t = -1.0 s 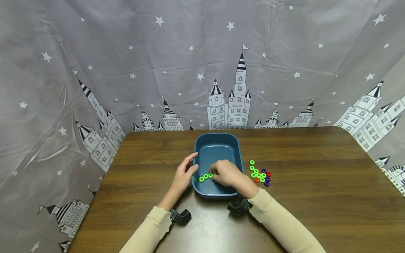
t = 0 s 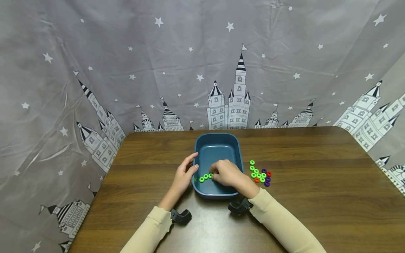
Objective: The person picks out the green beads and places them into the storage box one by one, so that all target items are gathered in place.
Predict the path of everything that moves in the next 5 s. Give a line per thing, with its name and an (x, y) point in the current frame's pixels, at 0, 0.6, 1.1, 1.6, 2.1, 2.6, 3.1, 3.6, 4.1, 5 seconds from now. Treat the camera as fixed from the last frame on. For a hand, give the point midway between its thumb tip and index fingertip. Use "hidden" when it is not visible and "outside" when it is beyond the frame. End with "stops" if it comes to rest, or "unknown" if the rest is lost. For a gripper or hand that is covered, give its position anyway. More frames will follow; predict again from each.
right hand: (204, 174) (208, 161) (232, 149) (242, 154) (244, 158) (245, 160) (242, 162) (242, 161) (242, 162) (244, 155)

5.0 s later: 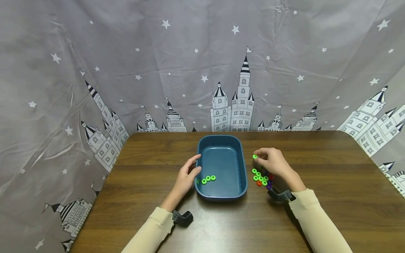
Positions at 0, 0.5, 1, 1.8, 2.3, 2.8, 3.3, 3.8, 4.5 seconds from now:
green ring bead: (255, 157) (247, 156) (229, 160) (213, 169) (215, 171) (216, 173) stops
right hand: (247, 157) (239, 157) (220, 160) (205, 169) (207, 172) stops

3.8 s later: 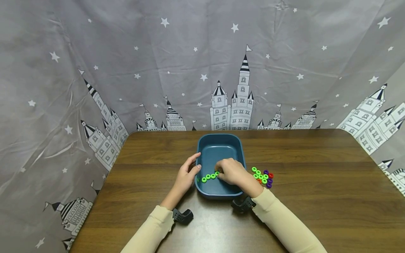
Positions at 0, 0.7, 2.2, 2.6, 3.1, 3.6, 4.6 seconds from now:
green ring bead: (254, 169) (254, 169) (254, 169) (254, 169) (254, 169) (254, 168) (248, 156)
right hand: (209, 174) (208, 172) (245, 162) (246, 166) (246, 168) (246, 168) (241, 156)

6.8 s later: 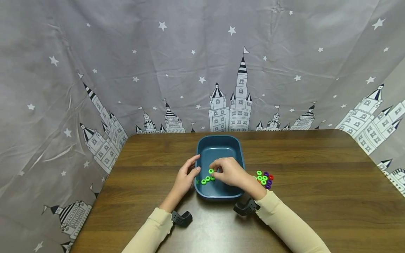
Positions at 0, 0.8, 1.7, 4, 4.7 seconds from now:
green ring bead: (211, 171) (210, 181) (212, 184) stops
right hand: (203, 171) (203, 182) (205, 183) (234, 165) (257, 175)

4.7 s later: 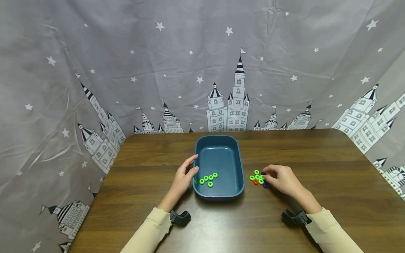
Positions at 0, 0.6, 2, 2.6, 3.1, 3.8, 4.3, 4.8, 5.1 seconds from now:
green ring bead: (262, 177) (261, 177) (261, 177) (262, 175) (261, 166) (228, 161) (215, 172) (213, 174) (213, 176)
right hand: (255, 174) (254, 176) (254, 176) (255, 176) (253, 166) (220, 162) (206, 171) (205, 175) (205, 178)

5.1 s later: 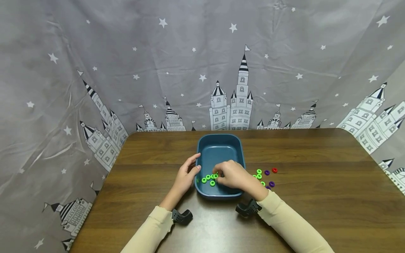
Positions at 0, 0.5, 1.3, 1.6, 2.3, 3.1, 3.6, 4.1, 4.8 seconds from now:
right hand: (208, 177) (208, 179) (210, 181) (211, 181) (209, 181) (208, 178) (216, 165) (243, 164) (253, 183)

